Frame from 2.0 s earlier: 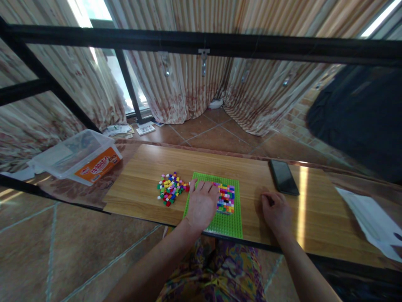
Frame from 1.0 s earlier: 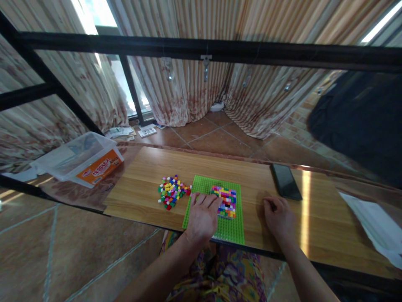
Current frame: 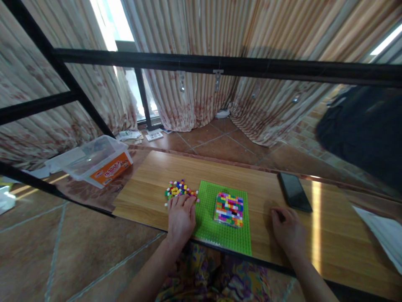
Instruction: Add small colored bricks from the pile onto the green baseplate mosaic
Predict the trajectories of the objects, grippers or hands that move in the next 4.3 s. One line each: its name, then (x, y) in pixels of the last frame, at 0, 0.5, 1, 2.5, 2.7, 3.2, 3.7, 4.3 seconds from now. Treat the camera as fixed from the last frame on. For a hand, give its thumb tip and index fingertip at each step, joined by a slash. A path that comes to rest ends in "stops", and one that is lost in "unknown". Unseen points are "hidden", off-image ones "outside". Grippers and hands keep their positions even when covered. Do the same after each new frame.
small white brick: (198, 200) hidden hidden (223, 201) (220, 202) hidden hidden hidden
left hand: (193, 204)/(197, 200) (197, 201)/(199, 202) (200, 205)/(202, 209) (222, 205)/(225, 200) (218, 206)/(222, 202) (222, 213)/(227, 206) (222, 215)/(228, 207) (198, 193)/(197, 193)

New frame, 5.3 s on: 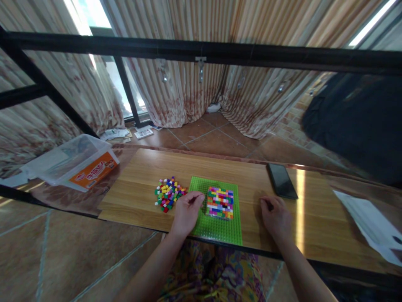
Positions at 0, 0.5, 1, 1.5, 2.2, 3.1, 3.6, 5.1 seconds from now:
small white brick: (203, 196) (206, 198) (212, 197) (211, 197) (210, 198) hidden hidden hidden
small red brick: (185, 195) (185, 195) (185, 195) (185, 195) (185, 195) hidden hidden (209, 197)
left hand: (203, 196)/(205, 198) (206, 198)/(208, 197) (210, 199)/(214, 199) (212, 199)/(211, 198) (212, 198)/(212, 198) (186, 196)/(189, 195) (189, 196)/(195, 193) (211, 199)/(211, 197)

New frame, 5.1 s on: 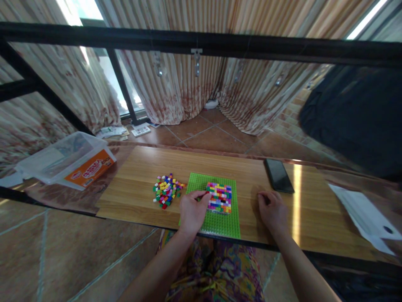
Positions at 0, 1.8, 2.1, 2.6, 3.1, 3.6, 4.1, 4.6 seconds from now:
green baseplate with brick mosaic: (212, 205) hidden (221, 198) (214, 196) stops
small pale brick: hidden hidden hidden hidden (201, 188) (214, 183) hidden hidden
right hand: (260, 195)/(259, 195) (255, 198)/(253, 196) (248, 199)/(244, 195) (243, 199)/(240, 193) stops

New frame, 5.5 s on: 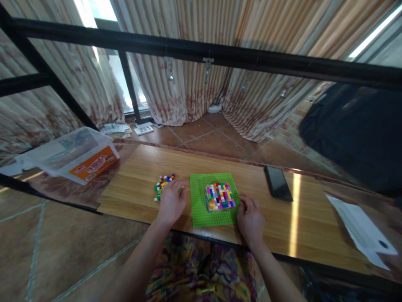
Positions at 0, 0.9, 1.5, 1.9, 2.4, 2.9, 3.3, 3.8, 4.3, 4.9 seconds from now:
left hand: (184, 189)/(189, 187) (184, 186)/(186, 187) (210, 189)/(215, 190) (215, 189)/(218, 185) (216, 188)/(218, 185) (213, 192)/(217, 188) (214, 195)/(220, 188) (215, 196)/(219, 189) (171, 207)/(174, 201) (166, 210)/(167, 204)

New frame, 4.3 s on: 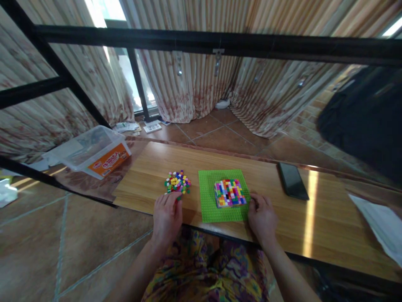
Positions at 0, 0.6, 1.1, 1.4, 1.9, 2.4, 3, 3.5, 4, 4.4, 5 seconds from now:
red rectangular brick: hidden hidden hidden (177, 196) (205, 189) (219, 180) stops
left hand: (181, 202)/(183, 196) (176, 204)/(177, 199) (177, 200)/(179, 198) (177, 200)/(178, 197) (205, 191)/(207, 190) (217, 181)/(221, 181) (219, 181)/(222, 182) (218, 182)/(223, 183) (184, 193)/(187, 189) (181, 202)/(182, 199) (183, 200)/(186, 197)

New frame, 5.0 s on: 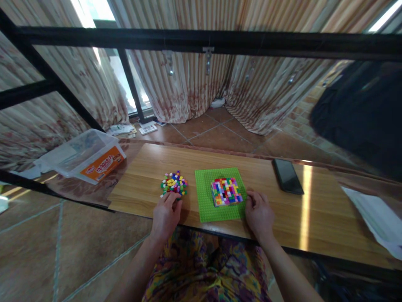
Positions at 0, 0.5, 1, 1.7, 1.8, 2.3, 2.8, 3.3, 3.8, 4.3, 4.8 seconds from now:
small green brick: (180, 198) (196, 191) (216, 184) (220, 181) (221, 180) (222, 180) hidden hidden hidden hidden hidden
left hand: (180, 201)/(183, 198) (195, 193)/(200, 189) (215, 184)/(220, 184) (220, 181)/(222, 182) (219, 182)/(221, 180) (220, 183)/(222, 179) (218, 186)/(216, 176) (179, 202)/(180, 197) (180, 197)/(182, 194) (181, 194)/(183, 192) (177, 191)/(177, 188)

